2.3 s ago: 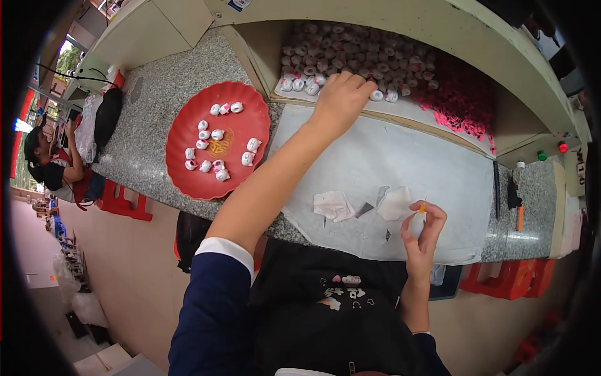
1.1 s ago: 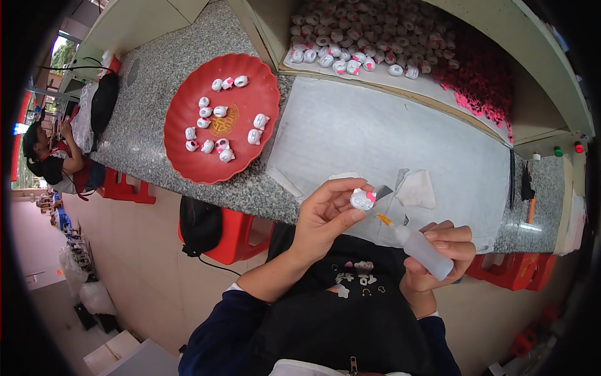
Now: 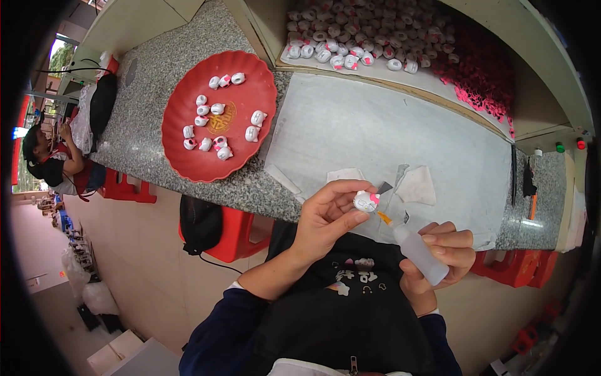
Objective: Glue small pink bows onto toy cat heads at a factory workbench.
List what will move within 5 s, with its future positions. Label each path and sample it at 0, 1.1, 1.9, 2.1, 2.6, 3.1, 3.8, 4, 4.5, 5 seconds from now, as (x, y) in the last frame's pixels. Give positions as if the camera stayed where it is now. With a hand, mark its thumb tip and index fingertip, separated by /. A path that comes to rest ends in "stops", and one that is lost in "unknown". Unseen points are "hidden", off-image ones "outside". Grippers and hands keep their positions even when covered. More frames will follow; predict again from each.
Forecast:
translucent glue bottle with orange nozzle: (419, 254) (421, 255) (459, 83) (469, 118) (414, 214) (408, 204) (401, 214) (402, 212) (403, 213) (403, 217)
white toy cat head: (366, 201) (371, 202) (335, 178) (340, 177) (359, 193) (366, 198) (367, 216) (371, 208) (371, 209) (367, 218)
small pink bow piece: hidden hidden hidden (451, 102) (371, 214) (366, 204) (366, 224) (367, 217) (368, 215) hidden
left hand: (365, 216)/(364, 184) (368, 217)/(374, 193) (338, 195)/(331, 160) (342, 193)/(337, 160) (356, 204)/(357, 181) (361, 210)/(366, 189) (357, 224)/(365, 204) (360, 221)/(368, 200) (362, 221)/(370, 200) (365, 228)/(370, 207)
right hand: (396, 266)/(437, 252) (401, 267)/(437, 252) (457, 85)/(462, 76) (453, 109)/(452, 106) (378, 216)/(384, 210) (376, 204)/(383, 201) (367, 229)/(373, 204) (372, 219)/(373, 195) (372, 218)/(374, 196) (373, 225)/(373, 202)

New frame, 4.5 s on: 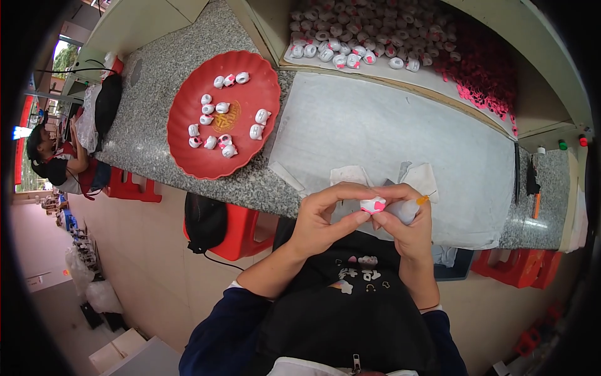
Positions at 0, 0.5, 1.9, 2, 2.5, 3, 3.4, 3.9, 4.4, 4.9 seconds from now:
translucent glue bottle with orange nozzle: (405, 210) (405, 213) (438, 191) (454, 195) (432, 246) (423, 251) (427, 252) (423, 254) (417, 252) (456, 154)
white toy cat head: (373, 204) (372, 212) (215, 116) stops
white toy cat head: (396, 63) (396, 63) (363, 161) (362, 175) (360, 194) (364, 195) (364, 195) (367, 197) (365, 195) (322, 169)
left hand: (365, 218)/(372, 197) (367, 225)/(372, 203) (361, 178)/(364, 161) (359, 190)/(363, 175) (357, 209)/(356, 177) (361, 210)/(360, 177) (361, 211)/(360, 178) (362, 213)/(364, 179) (363, 211)/(369, 185) (322, 185)/(315, 151)
right hand: (375, 215)/(376, 192) (375, 221)/(375, 199) (433, 204)/(437, 178) (453, 214)/(458, 188) (413, 267)/(450, 239) (395, 269)/(437, 247) (394, 267)/(440, 249) (404, 269)/(441, 249) (384, 264)/(426, 247) (446, 155)/(458, 143)

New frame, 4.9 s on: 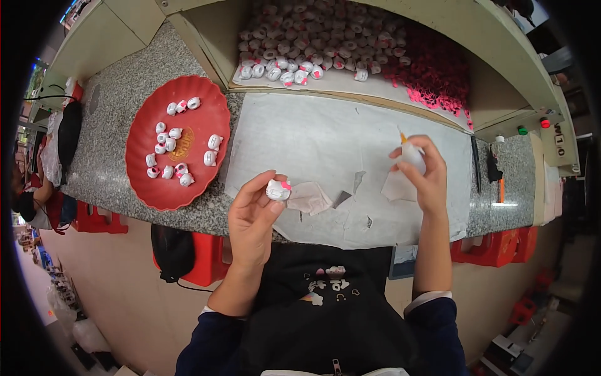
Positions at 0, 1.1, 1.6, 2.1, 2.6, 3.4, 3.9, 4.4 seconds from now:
translucent glue bottle with orange nozzle: (412, 158) (369, 207) (362, 209) (359, 216) (360, 218) (356, 218) (418, 200) (368, 229)
white toy cat head: (278, 190) (317, 202) (317, 207) (324, 219) (326, 217) (321, 219) (306, 204) (313, 217)
small pink bow piece: hidden (326, 215) (318, 213) (326, 228) (326, 224) (326, 227) (316, 207) hidden
white wiping tissue: (397, 186) (397, 186) (397, 186) (397, 186) (397, 186) (397, 186) (390, 188) (327, 222)
left hand: (280, 206)/(270, 172) (314, 215)/(312, 191) (318, 222)/(315, 197) (315, 229)/(320, 209) (320, 229)/(322, 208) (320, 230)/(319, 210) (307, 210)/(308, 191) (320, 224)/(320, 206)
right hand: (402, 161)/(413, 148) (335, 217)/(344, 211) (332, 210)/(346, 198) (330, 226)/(330, 204) (332, 224)/(330, 203) (329, 226)/(327, 204) (404, 194)/(406, 183) (347, 222)/(345, 214)

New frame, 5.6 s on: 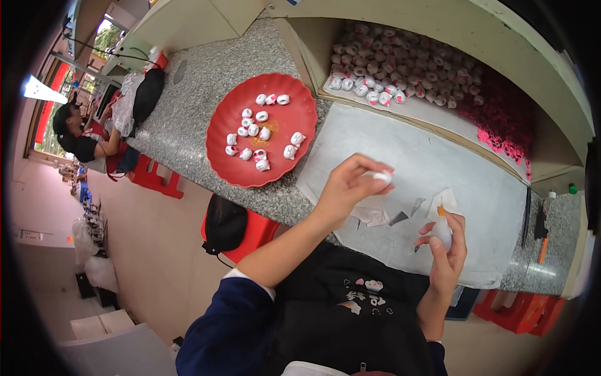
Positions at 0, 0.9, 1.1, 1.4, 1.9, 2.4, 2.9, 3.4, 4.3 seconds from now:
translucent glue bottle with orange nozzle: (441, 232) (419, 262) (416, 263) (413, 265) (414, 267) (415, 269) (408, 270) (441, 238) (470, 150)
white toy cat head: (382, 178) (370, 210) (370, 212) (371, 213) (372, 214) (373, 215) (375, 218) (357, 195) (346, 182)
left hand: (382, 184)/(381, 172) (369, 225)/(371, 198) stops
right hand: (437, 238)/(445, 215) (399, 273)/(436, 257) (390, 273)/(428, 258) (386, 275)/(424, 260) (389, 278)/(427, 263) (389, 276)/(428, 264) (384, 278)/(419, 266) (428, 247)/(454, 237) (467, 148)/(467, 138)

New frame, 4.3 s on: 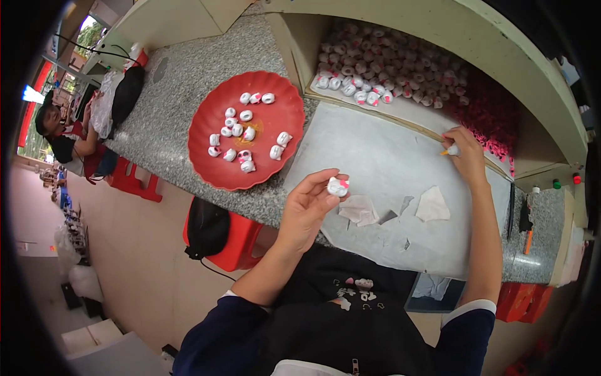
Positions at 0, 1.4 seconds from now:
translucent glue bottle with orange nozzle: (453, 149) (404, 237)
white toy cat head: (338, 186) (368, 221)
left hand: (336, 200)/(334, 170) (361, 233)/(369, 215)
right hand: (449, 147)/(450, 138) (375, 231)/(383, 227)

